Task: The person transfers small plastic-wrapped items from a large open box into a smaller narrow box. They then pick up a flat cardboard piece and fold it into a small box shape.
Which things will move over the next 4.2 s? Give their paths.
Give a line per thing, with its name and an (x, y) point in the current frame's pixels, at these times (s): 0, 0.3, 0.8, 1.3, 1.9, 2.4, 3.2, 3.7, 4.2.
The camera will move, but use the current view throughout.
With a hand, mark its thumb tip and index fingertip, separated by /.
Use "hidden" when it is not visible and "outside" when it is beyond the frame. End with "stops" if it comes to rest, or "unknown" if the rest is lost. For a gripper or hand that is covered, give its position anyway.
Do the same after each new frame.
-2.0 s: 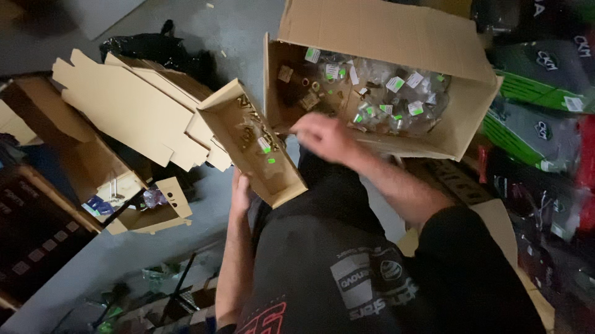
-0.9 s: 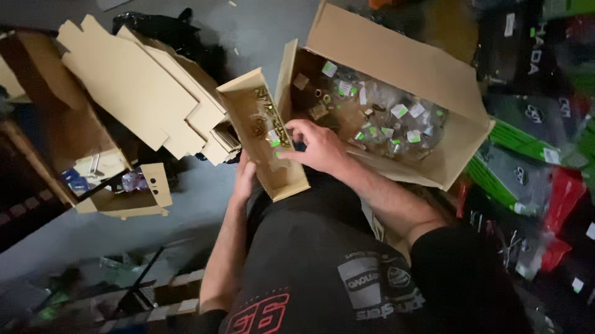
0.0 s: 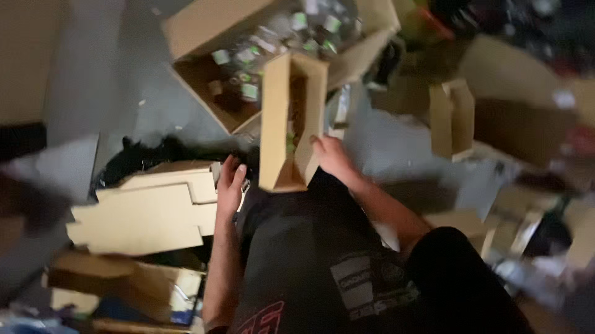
narrow cardboard box with brass parts: (292, 121) (362, 138) (374, 131) (366, 97) (356, 95) stops
left hand: (244, 169)/(232, 159) (263, 178)/(252, 169) (306, 194)/(294, 193) (315, 185)/(311, 189) (325, 178)/(318, 179) (299, 113)/(297, 110) (276, 78)/(261, 78) (234, 75)/(229, 80) (266, 73)/(263, 73)
right hand: (314, 145)/(318, 153) (364, 163)/(361, 166) (366, 143)/(363, 147) (371, 100)/(370, 99) (354, 110)/(355, 115) (359, 160)/(359, 166) (340, 148)/(341, 155) (344, 142)/(339, 148) (337, 143)/(334, 149)

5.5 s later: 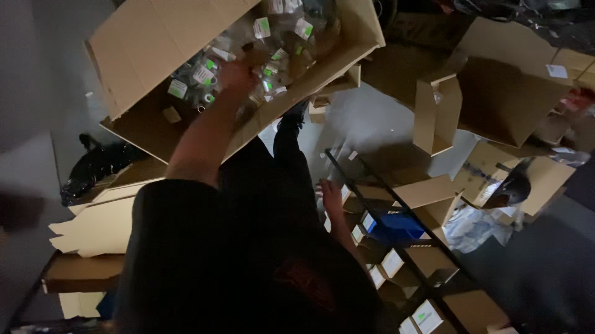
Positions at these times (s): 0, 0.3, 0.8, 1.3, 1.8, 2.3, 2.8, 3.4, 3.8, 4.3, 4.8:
small dark parts: hidden (272, 106) (301, 126) (335, 150) (304, 137) hidden hidden hidden hidden hidden hidden
left hand: (258, 70)/(255, 71) (286, 112)/(279, 108) (298, 131)/(295, 122) (288, 131)/(283, 121) (311, 138)/(305, 132) (299, 54)/outside (246, 68)/(240, 64) (208, 91)/(207, 85) (175, 87)/(181, 90) (242, 81)/(230, 70) (250, 71)/(249, 64)
right hand: (321, 180)/(317, 181) (324, 153)/(318, 149) (315, 121)/(305, 120) (342, 134)/(335, 138) (304, 135)/(301, 131) (313, 147)/(304, 149) (308, 145)/(304, 148) (305, 144)/(303, 148) (307, 147)/(304, 150) (309, 152)/(306, 154) (310, 156)/(305, 159)

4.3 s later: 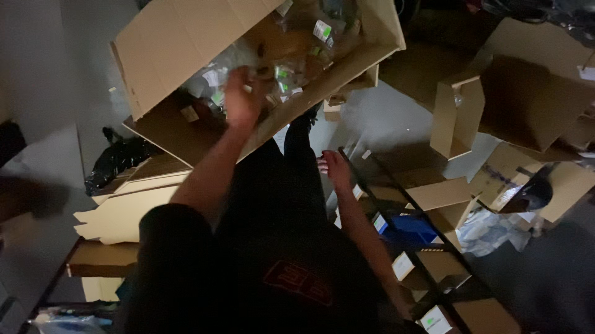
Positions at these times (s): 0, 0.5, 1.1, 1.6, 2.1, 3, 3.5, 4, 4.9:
small dark parts: hidden hidden (327, 151) (323, 148) (318, 161) hidden hidden hidden hidden
left hand: (259, 80)/(247, 69) (267, 69)/(266, 62) (274, 86)/(272, 91) (301, 118)/(300, 115) (247, 81)/(230, 66) (295, 40)/(281, 44) (289, 36)/(279, 23) (315, 37)/(321, 11) (341, 21)/(330, 24)
right hand: (323, 152)/(321, 153) (325, 156)/(319, 159) (334, 139)/(331, 150) (324, 131)/(316, 143) (316, 143)/(319, 158) (329, 149)/(330, 162) (336, 146)/(336, 160) (335, 146)/(340, 161) (341, 152)/(340, 165)

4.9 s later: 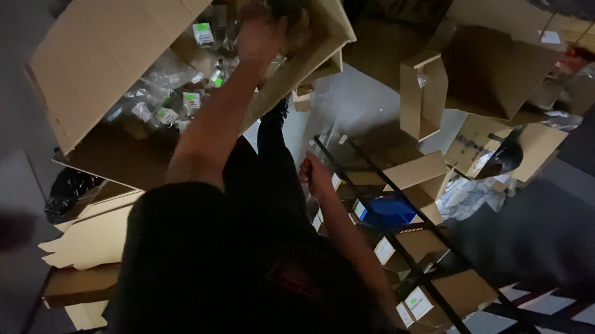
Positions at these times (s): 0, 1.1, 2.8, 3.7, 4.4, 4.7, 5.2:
clear parts bag with green sticker: hidden hidden hidden hidden (263, 39) (273, 70) (271, 125)
left hand: (287, 19)/(276, 22) (229, 44)/(231, 42) (262, 13)/(262, 17) outside (231, 41)/(240, 57) (245, 78)/(248, 85) (239, 139)/(248, 137)
right hand: (309, 154)/(309, 168) (304, 156)/(306, 170) (305, 152)/(306, 169) (302, 150)/(299, 164) (304, 144)/(302, 158) (308, 133)/(300, 146) (287, 126)/(296, 134)

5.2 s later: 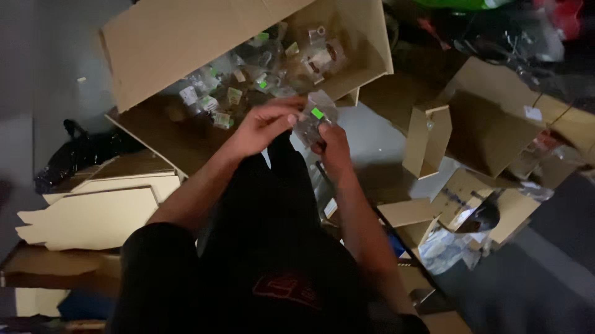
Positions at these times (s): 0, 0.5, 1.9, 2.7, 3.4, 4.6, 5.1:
foldable cardboard box blank: (84, 219) (84, 219) (84, 219) (74, 247) (107, 232) (192, 270) (196, 286)
clear parts bag with green sticker: (314, 119) (307, 179) (262, 250) (238, 264) (243, 254) (244, 160) hidden
left hand: (296, 119)/(303, 118) (289, 209)/(291, 194) (159, 212)/(156, 231) (148, 228)/(161, 233) (183, 309)/(136, 313) (221, 324)/outside outside
right hand: (322, 127)/(326, 137) (299, 187)/(297, 164) (249, 235)/(251, 247) (222, 251)/(226, 261) (221, 245)/(227, 249) (219, 156)/(240, 150) (221, 150)/(230, 141)

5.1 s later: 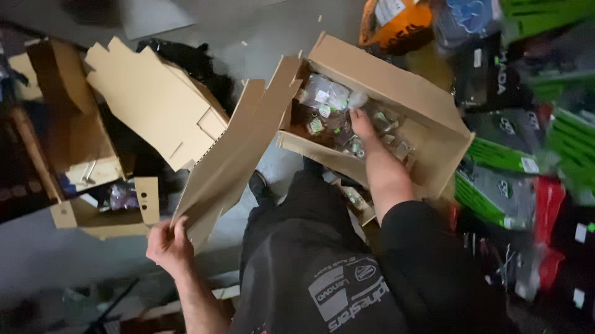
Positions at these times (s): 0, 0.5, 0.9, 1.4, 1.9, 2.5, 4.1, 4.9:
foldable cardboard box blank: (232, 153) (192, 144) (197, 246) (232, 289) (212, 312) (213, 291) (163, 252) (172, 278)
left hand: (182, 218)/(175, 225) (138, 217)/(145, 213) (154, 247)/(155, 242) (203, 295)/(194, 291) (200, 287)/(203, 286) (208, 323)/(200, 273) (150, 266)/(159, 244) (129, 278)/(166, 282)
right hand: (349, 107)/(348, 114) (271, 137)/(268, 145) (222, 214)/(235, 210) (244, 265)/(229, 243) (212, 312)/(221, 283) (227, 289)/(246, 254) (189, 276)/(164, 264) outside/(161, 307)

